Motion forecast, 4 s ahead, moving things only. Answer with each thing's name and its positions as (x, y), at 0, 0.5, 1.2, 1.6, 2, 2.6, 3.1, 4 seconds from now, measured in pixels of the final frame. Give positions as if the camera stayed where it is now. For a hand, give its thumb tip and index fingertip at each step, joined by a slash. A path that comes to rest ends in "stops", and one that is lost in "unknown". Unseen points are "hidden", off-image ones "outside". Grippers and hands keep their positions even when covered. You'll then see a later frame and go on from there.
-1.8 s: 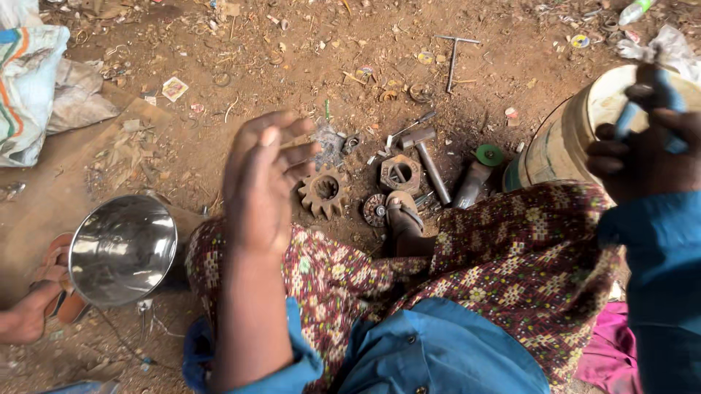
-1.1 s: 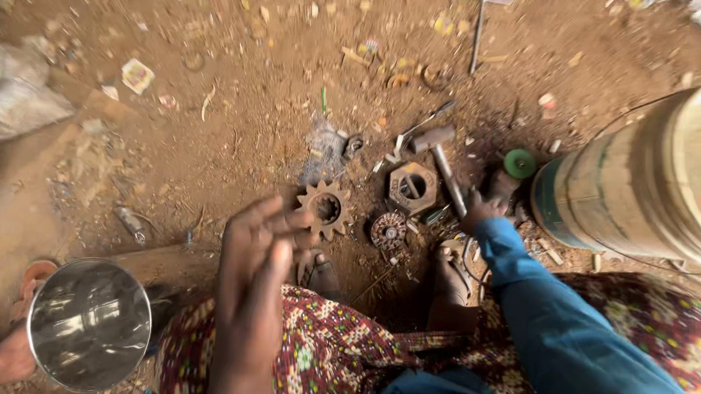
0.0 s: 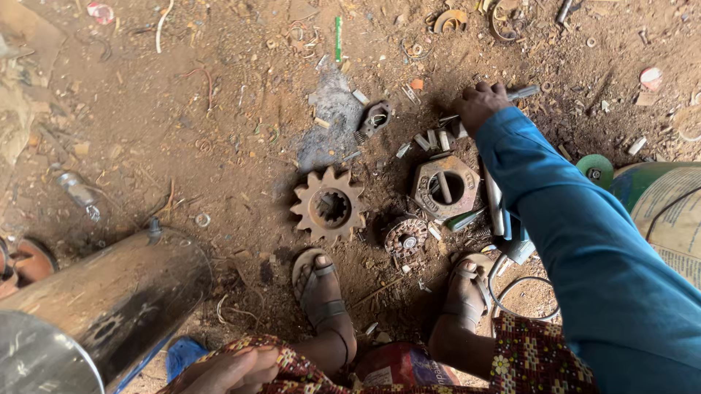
long flat screwdriver with dark handle: (495, 103) (391, 213) (406, 217) (432, 372) outside outside outside outside
round motor stator with copper windings: (409, 241) (409, 241) (394, 243) (361, 355) outside (363, 382) outside outside
left hand: outside/(270, 326) outside/(294, 348) outside/(289, 340) outside/(256, 271) (253, 343)/(306, 270) (292, 298)/(373, 249) (314, 319)/(377, 267) (349, 333)/(408, 287)
right hand: (460, 117)/(448, 106) (395, 225)/(383, 200) (388, 225)/(401, 216) (427, 266)/(414, 281) (492, 346)/(465, 363) outside outside outside

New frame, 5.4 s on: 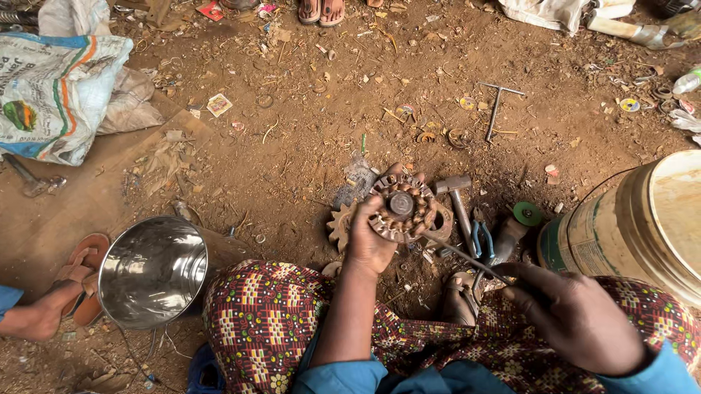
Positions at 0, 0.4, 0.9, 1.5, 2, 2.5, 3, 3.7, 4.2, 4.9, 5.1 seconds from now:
long flat screwdriver with dark handle: (493, 274) (473, 281) (474, 277) (475, 282) (473, 276) (472, 286) (470, 277) (477, 287) (462, 267) (445, 260) (444, 263)
round motor stator with copper windings: (401, 207) (401, 211) (407, 223) (409, 224) (409, 211) (404, 214) (410, 223) (440, 246) (424, 233) (418, 216) (413, 212)
left hand: (379, 194)/(398, 165) (381, 190)/(403, 182) (407, 197)/(399, 204) (421, 214)/(402, 200) (419, 198)/(392, 184) (384, 177)/(397, 178) (395, 186)/(414, 191) (419, 209)/(446, 220) (400, 200)/(409, 218) (376, 189)/(392, 198) (373, 188)/(393, 195)
right hand: (508, 297)/(506, 267) (485, 299)/(485, 275) (488, 297)/(486, 273) (485, 302)/(484, 283) (486, 297)/(461, 278) (477, 305)/(466, 282) (484, 308)/(476, 276) (486, 301)/(485, 274) (488, 283)/(492, 275) (467, 284)/(464, 291) (442, 294)/(439, 293)

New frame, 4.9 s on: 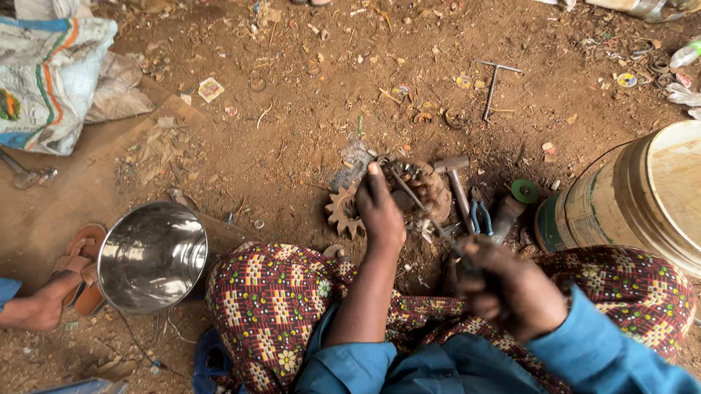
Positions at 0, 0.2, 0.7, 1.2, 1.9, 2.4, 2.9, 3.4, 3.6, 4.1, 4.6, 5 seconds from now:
long flat screwdriver with dark handle: (442, 233) (442, 234) (449, 194) (445, 204) (443, 205) (461, 211) (431, 227) (447, 233) (445, 233) (491, 264) (479, 276) (485, 262)
round motor stator with copper windings: (414, 194) (409, 190) (414, 191) (402, 190) (398, 196) (385, 202) (398, 208) (428, 202) (425, 202) (416, 196) (412, 197) (403, 197)
left hand: (372, 169)/(388, 177) (369, 167)/(389, 175) (385, 174)/(396, 176) (359, 173)/(377, 166) (362, 177)/(374, 165) (345, 175)/(374, 165) (367, 173)/(407, 176) (379, 174)/(425, 176) (388, 173)/(429, 164) (392, 182)/(405, 151) (394, 189)/(403, 155) (393, 197)/(396, 158)
right hand: (464, 254)/(462, 262) (441, 264)/(437, 264) (449, 207)/(445, 215) (445, 204)/(431, 209) (433, 222)/(429, 229) (434, 232)/(434, 210) (406, 255)/(421, 212) (429, 249)/(440, 214) (442, 251)/(450, 214) (511, 287)/(502, 267) (504, 295)/(493, 286) (501, 283)/(489, 264)

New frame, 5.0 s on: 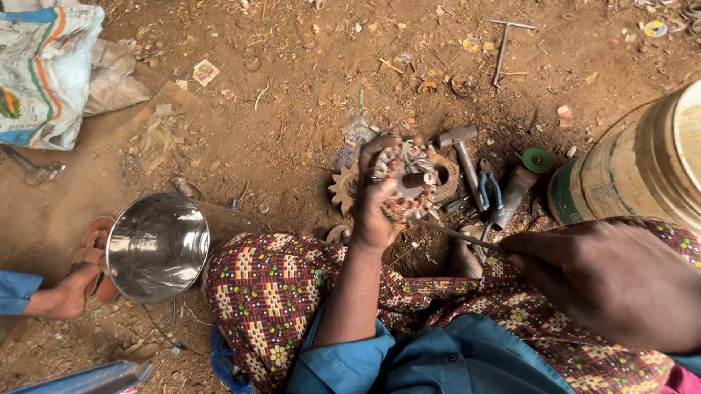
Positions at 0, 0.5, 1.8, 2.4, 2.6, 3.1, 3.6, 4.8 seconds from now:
long flat screwdriver with dark handle: (493, 246) (462, 259) (489, 256) (478, 256) (453, 253) (461, 203) hidden hidden
round motor stator with copper windings: (403, 182) (394, 177) (405, 185) (409, 182) (410, 183) (383, 175) (412, 205) (402, 212)
left hand: (392, 183)/(394, 140) (358, 172)/(375, 133) (365, 175)/(389, 143) (370, 164)/(398, 141) (369, 163)/(399, 144) (344, 161)/(363, 153) (377, 187)/(378, 198) (395, 212)/(387, 223)
right hand: (510, 269)/(498, 248) (481, 278)/(472, 270) (526, 284)/(512, 270) (502, 275)/(489, 272) (482, 271)/(472, 268) (462, 204)/(459, 198) (405, 219)/(421, 196) (414, 210)/(413, 204)

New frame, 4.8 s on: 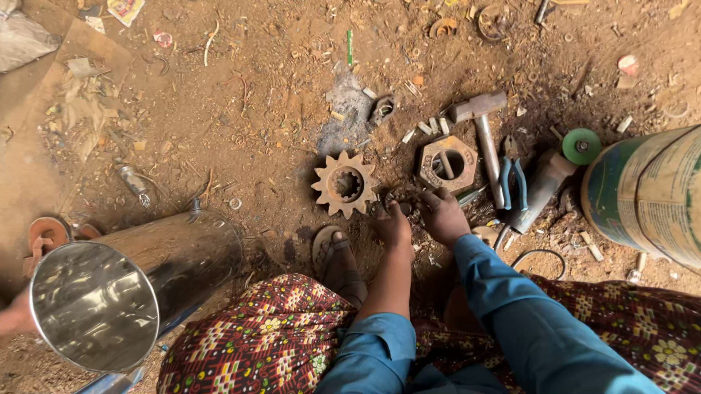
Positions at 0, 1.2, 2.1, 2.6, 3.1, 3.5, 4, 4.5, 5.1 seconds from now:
blue-handled pliers: (512, 175) (495, 179) (431, 218) (434, 222) hidden hidden hidden outside outside
left hand: (394, 202)/(385, 209) (398, 206)/(385, 212) (243, 325)/(255, 283) (301, 291)/(309, 263) (315, 315)/(326, 284) (427, 227)/(419, 228) (435, 235)/(440, 240) (524, 320)/(508, 256) unknown
right hand: (418, 206)/(417, 195) (478, 186)/(474, 185) (440, 234)/(434, 209) (438, 232)/(432, 209) (433, 234)/(435, 215) (408, 256)/(425, 226) (410, 273)/(433, 243) (648, 315)/outside outside

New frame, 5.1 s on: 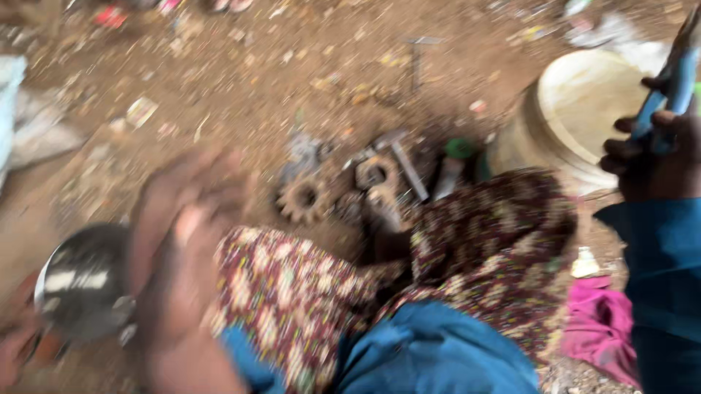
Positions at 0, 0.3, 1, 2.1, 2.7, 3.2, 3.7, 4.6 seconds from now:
blue-handled pliers: (674, 82) (434, 109) (388, 201) stops
long flat screwdriver with dark handle: (369, 232) (369, 232) (368, 219) (375, 223) (355, 212) (334, 125) (360, 134) (356, 170)
round motor stator with copper windings: (352, 207) (352, 207) (352, 207) (352, 207) (348, 217) (298, 144) (318, 170) (328, 169)
left hand: (198, 209)/(207, 157) (256, 109)/(270, 98) (255, 115)/(249, 120) (266, 149)/(252, 141) (286, 151)/(276, 147) (282, 171)/(290, 152) (288, 165)/(315, 151) (300, 168)/(322, 154)
right hand: (649, 116)/(631, 99) (445, 143)/(448, 123) (378, 243)/(375, 233) (374, 232)/(383, 232) (360, 216)/(358, 221) (320, 171)/(320, 181) (368, 165)/(364, 161) (353, 188)/(354, 187)

